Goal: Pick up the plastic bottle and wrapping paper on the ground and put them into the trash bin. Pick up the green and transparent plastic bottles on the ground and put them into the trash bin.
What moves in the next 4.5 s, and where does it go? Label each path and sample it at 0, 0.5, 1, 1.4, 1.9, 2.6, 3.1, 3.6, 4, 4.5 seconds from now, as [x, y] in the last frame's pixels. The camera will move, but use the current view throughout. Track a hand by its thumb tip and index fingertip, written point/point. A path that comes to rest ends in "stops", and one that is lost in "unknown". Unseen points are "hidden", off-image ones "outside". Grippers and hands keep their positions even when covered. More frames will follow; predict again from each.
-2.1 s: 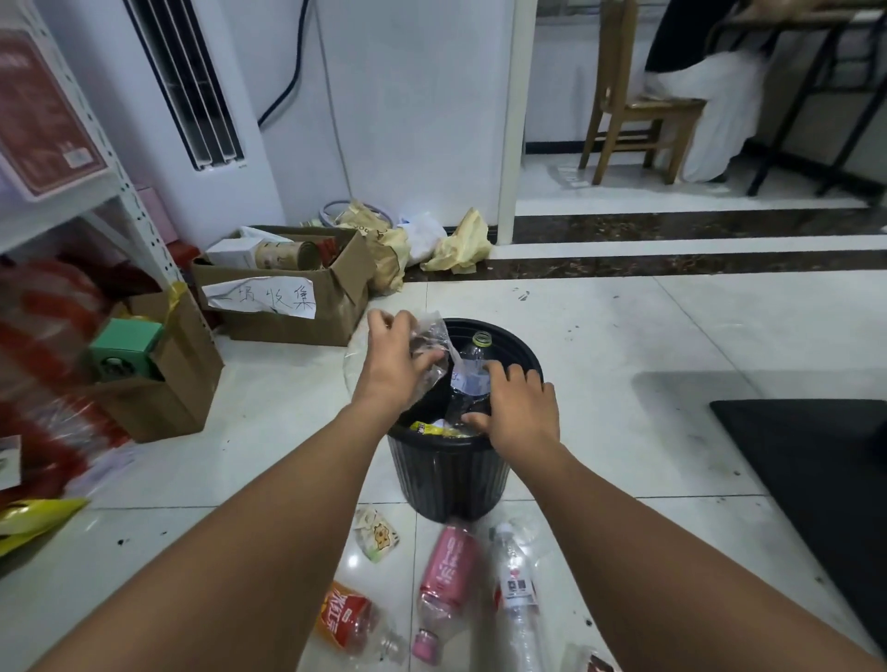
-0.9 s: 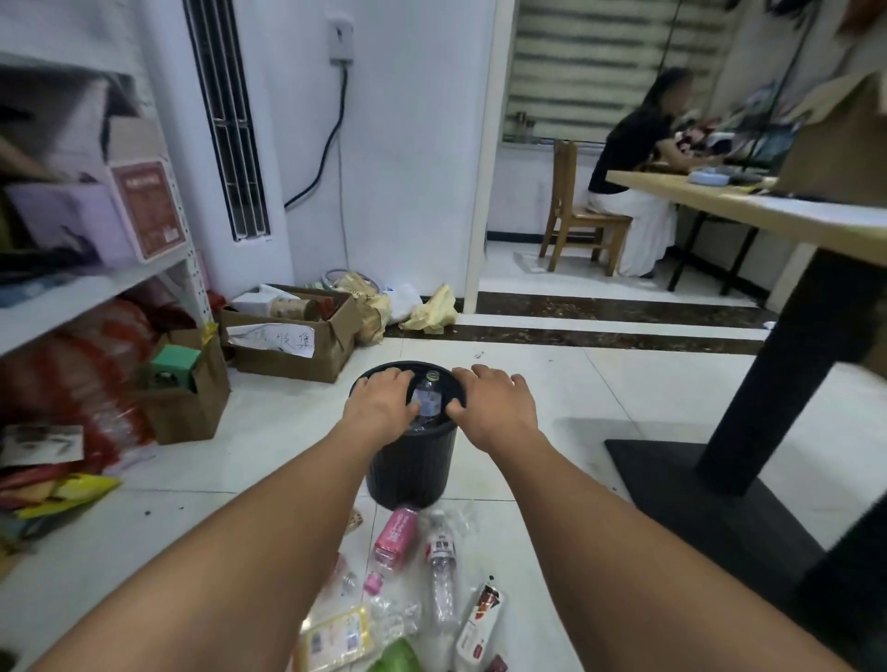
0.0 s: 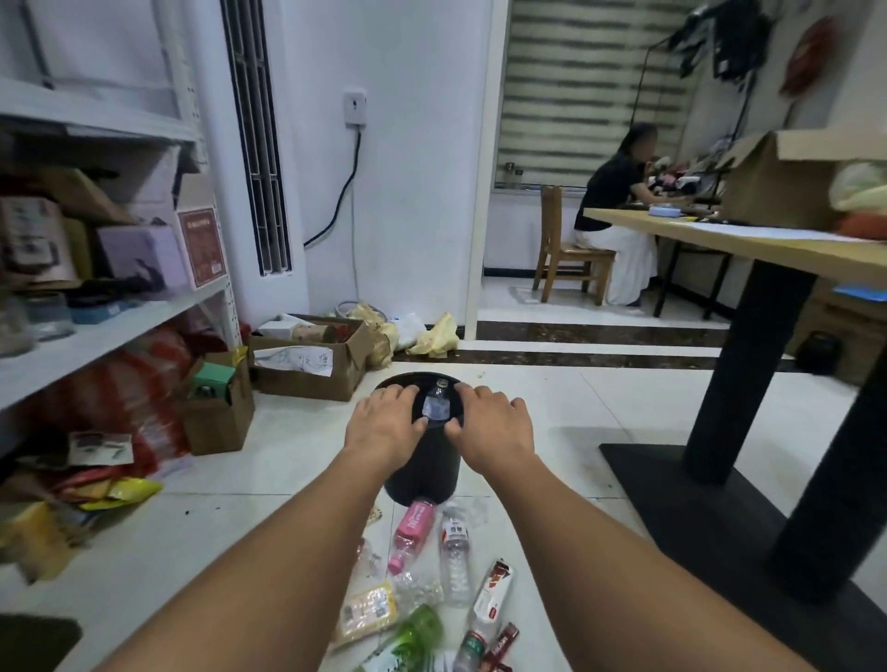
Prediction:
clear bottle with white label and lime cap: hidden hidden outside outside outside outside [278, 657] [293, 658] [288, 654] [331, 597]
green plastic bottle: [403, 646] [403, 646] [403, 646] [403, 646] [403, 646] [396, 669] [400, 670] [406, 670] [395, 659] [432, 591]
left hand: [425, 407]/[415, 373] [347, 438]/[342, 403] [345, 609]/[340, 569] [339, 671]/[331, 626] outside outside/[276, 651] outside/[270, 610] [306, 671]/[283, 613] outside/[280, 607] [341, 608]/[322, 544]
right hand: [454, 412]/[462, 379] [408, 445]/[420, 412] [413, 597]/[425, 556] [414, 654]/[426, 613] [388, 668]/[399, 628] outside/[404, 647] outside/[373, 650] outside/[371, 664] outside/[362, 654] [417, 638]/[407, 578]

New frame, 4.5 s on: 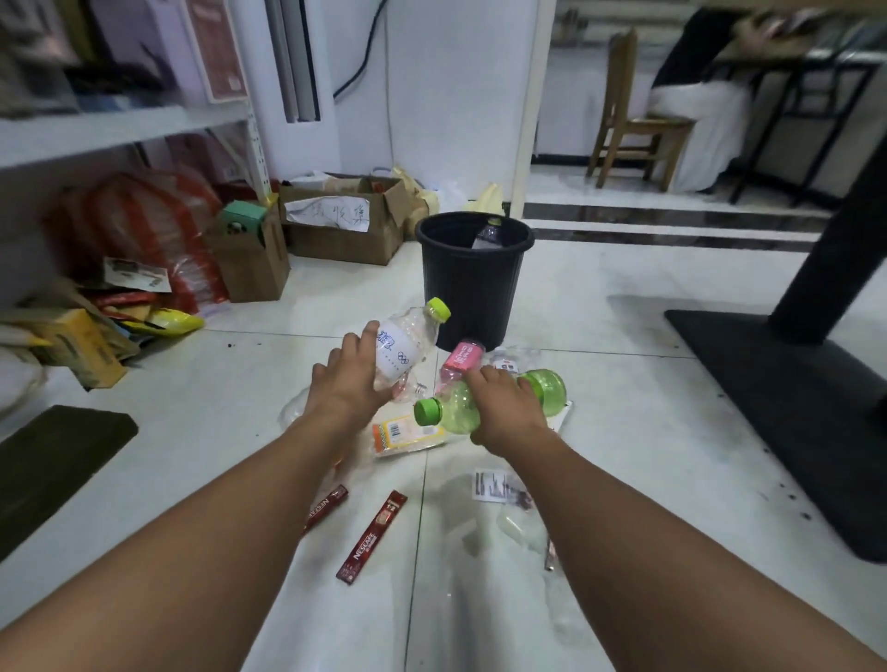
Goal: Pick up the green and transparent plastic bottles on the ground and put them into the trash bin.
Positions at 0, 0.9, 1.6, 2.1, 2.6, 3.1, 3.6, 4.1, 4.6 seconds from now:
clear bottle with white label and lime cap: [387, 355] [473, 73] [437, 139] [425, 181] [458, 199] [459, 240] stops
green plastic bottle: [489, 402] [564, 118] [505, 154] [482, 230] [470, 234] hidden hidden hidden hidden
left hand: [395, 384]/[372, 317] [476, 124]/[445, 50] [445, 168]/[426, 121] [432, 201]/[418, 161] [460, 216]/[454, 175] [482, 223]/[481, 181] [487, 143]/[487, 121] [525, 96]/[510, 77] [508, 183]/[496, 160]
right hand: [480, 424]/[468, 368] [552, 138]/[572, 100] [479, 148]/[510, 138] [470, 214]/[505, 187] [509, 192]/[514, 184] [526, 195]/[529, 186] [525, 133]/[523, 119] [572, 89]/[571, 71] [548, 195]/[548, 174]

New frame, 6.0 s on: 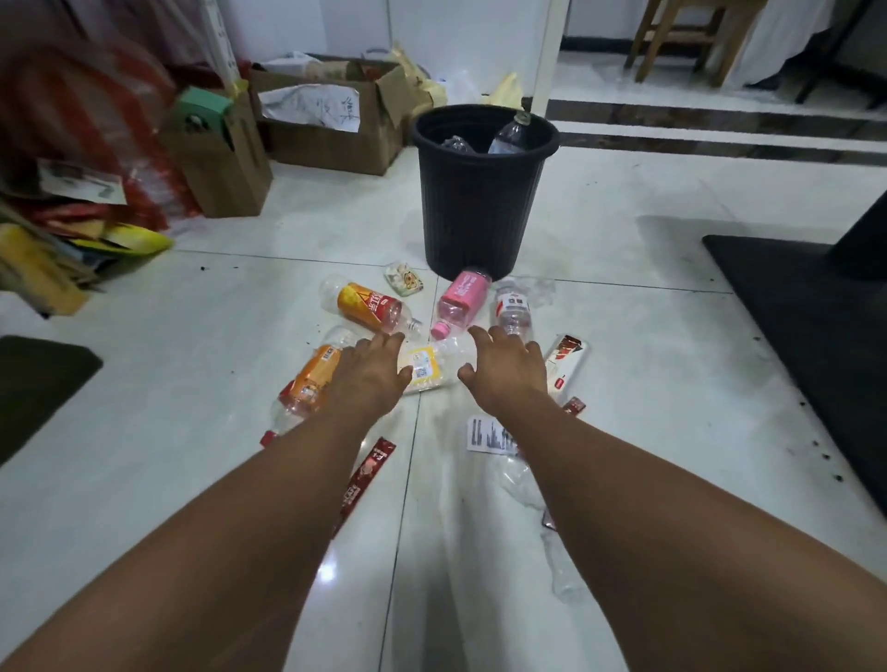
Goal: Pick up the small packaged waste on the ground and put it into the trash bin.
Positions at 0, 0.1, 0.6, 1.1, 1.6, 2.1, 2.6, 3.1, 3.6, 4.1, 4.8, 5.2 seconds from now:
red Nescafe stick sachet: [362, 479] [362, 479] [362, 479] [378, 475] [395, 439] [396, 429] [387, 423] [408, 388] [449, 241] [515, 120] [498, 100] [497, 152]
clear plastic cup: [564, 565] [564, 565] [564, 565] [564, 565] [564, 565] [567, 573] [580, 531] [593, 414] [622, 248] [681, 118] [625, 89] [582, 48]
left hand: [412, 361]/[400, 326] [408, 390]/[396, 355] [388, 479]/[376, 432] [386, 482]/[384, 455] [420, 431]/[407, 407] [419, 422]/[409, 401] [411, 413]/[400, 394] [452, 375]/[429, 362] [480, 236]/[464, 234] [537, 124]/[524, 109] [503, 108]/[507, 94] [487, 120]/[494, 93]
right hand: [466, 359]/[475, 323] [462, 368]/[472, 333] [481, 439]/[486, 401] [520, 446]/[533, 411] [521, 495]/[572, 452] [536, 560]/[588, 510] [571, 508]/[603, 476] [563, 411]/[595, 374] [571, 267]/[610, 226] [613, 143]/[658, 98] [591, 123]/[633, 103] [545, 88]/[586, 49]

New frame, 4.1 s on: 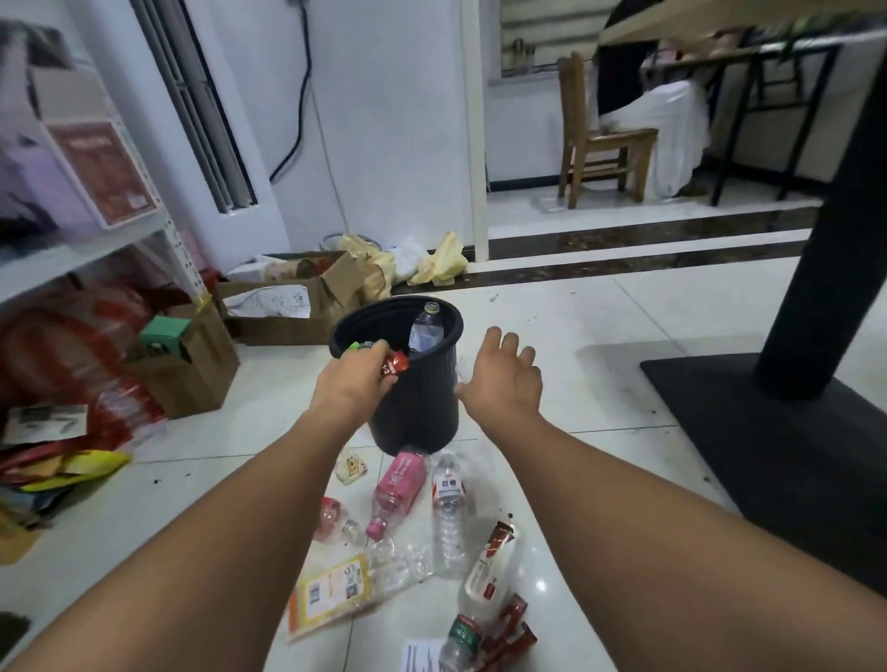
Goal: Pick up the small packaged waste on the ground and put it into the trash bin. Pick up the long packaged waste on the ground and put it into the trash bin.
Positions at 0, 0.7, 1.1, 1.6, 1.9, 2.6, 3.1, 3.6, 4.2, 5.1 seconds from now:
red Nescafe stick sachet: [371, 371] [388, 318] [400, 353] hidden hidden hidden hidden hidden hidden hidden
clear plastic cup: [485, 381] [468, 324] [429, 293] [398, 327] hidden hidden hidden hidden hidden hidden
left hand: [394, 368]/[384, 354] [393, 325]/[395, 312] [386, 329]/[391, 305] [348, 339]/[358, 314] [355, 353]/[359, 331] [256, 479]/[251, 448] [222, 585]/[226, 550] [253, 671]/[253, 640] outside outside/[307, 657]
right hand: [459, 378]/[492, 333] [463, 334]/[496, 311] [420, 309]/[449, 274] [381, 355]/[419, 308] [391, 363]/[418, 334] [297, 463]/[313, 433] [263, 563]/[296, 524] [301, 606]/[328, 560] [332, 653]/[354, 604] outside/[393, 620]

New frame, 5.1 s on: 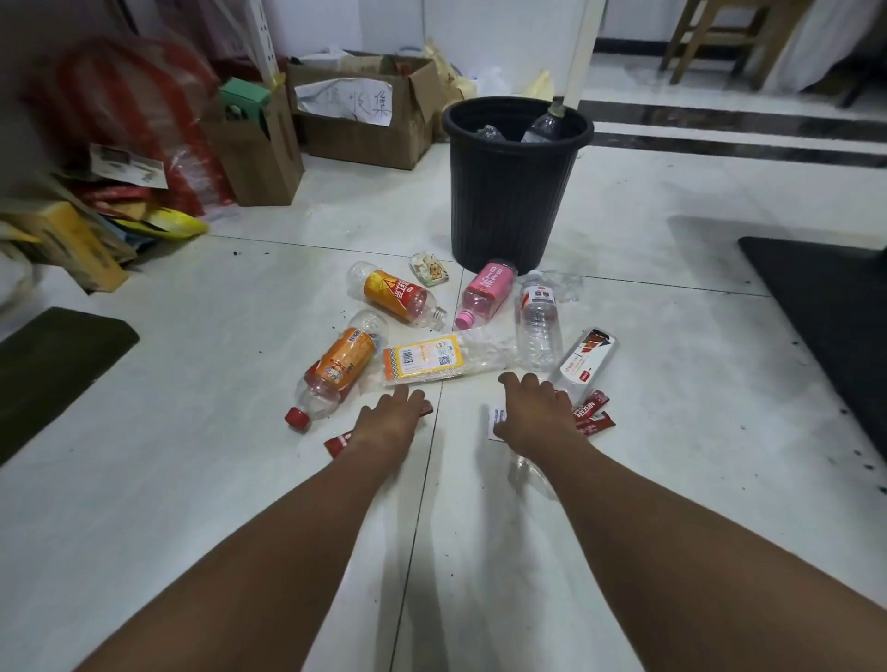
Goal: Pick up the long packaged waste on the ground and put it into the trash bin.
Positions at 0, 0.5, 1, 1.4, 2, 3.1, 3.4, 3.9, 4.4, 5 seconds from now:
red Nescafe stick sachet: [377, 428] [430, 404] [425, 403] [397, 422] [399, 321] [497, 17] [484, 13] [512, 56] [537, 136] [537, 136]
crumpled clear plastic cup: [528, 472] [538, 471] [516, 486] [502, 462] [574, 330] outside outside [590, 8] [569, 32] hidden
left hand: [397, 425]/[415, 393] [449, 398]/[471, 377] [448, 398]/[465, 375] [423, 413]/[439, 393] [429, 317]/[441, 289] outside outside [515, 47]/[523, 21] [500, 112]/[505, 82] [525, 45]/[515, 24]
right hand: [499, 420]/[505, 375] [533, 483]/[541, 426] [516, 517]/[516, 457] [503, 470]/[502, 432] [557, 338]/[571, 292] [703, 8]/outside outside [579, 35]/[602, 5] [546, 53]/[585, 15] [575, 33]/[583, 12]

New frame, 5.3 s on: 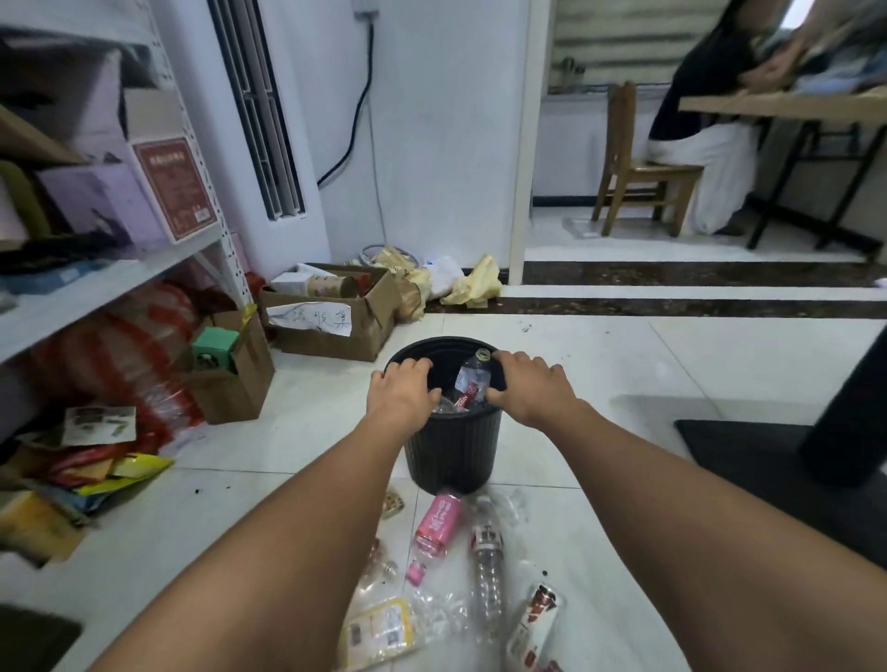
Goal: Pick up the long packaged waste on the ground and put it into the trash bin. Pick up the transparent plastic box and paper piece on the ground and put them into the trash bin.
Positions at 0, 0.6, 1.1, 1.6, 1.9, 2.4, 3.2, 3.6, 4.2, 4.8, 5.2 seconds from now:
red Nescafe stick sachet: outside outside outside outside outside outside outside outside outside [494, 497] [473, 375]
red Nescafe stick sachet: outside outside outside outside outside outside outside outside [493, 647] [447, 474] [430, 398]
white-labelled bottle with green neck band: [534, 626] [534, 626] [534, 626] [534, 626] [534, 626] [534, 626] [534, 626] [518, 621] [517, 638] stops
left hand: [437, 381]/[427, 354] [444, 511]/[435, 478] [419, 573]/[414, 537] [446, 611]/[438, 569] [447, 651]/[439, 613] [479, 667]/[472, 626] outside outside/[512, 663] [474, 669]/[474, 637] [433, 489]/[428, 478] [415, 401]/[408, 393]
right hand: [489, 385]/[498, 353] [487, 497]/[491, 460] [491, 575]/[500, 534] [516, 651]/[505, 610] outside outside outside outside outside [479, 498]/[481, 477] [471, 394]/[473, 377]

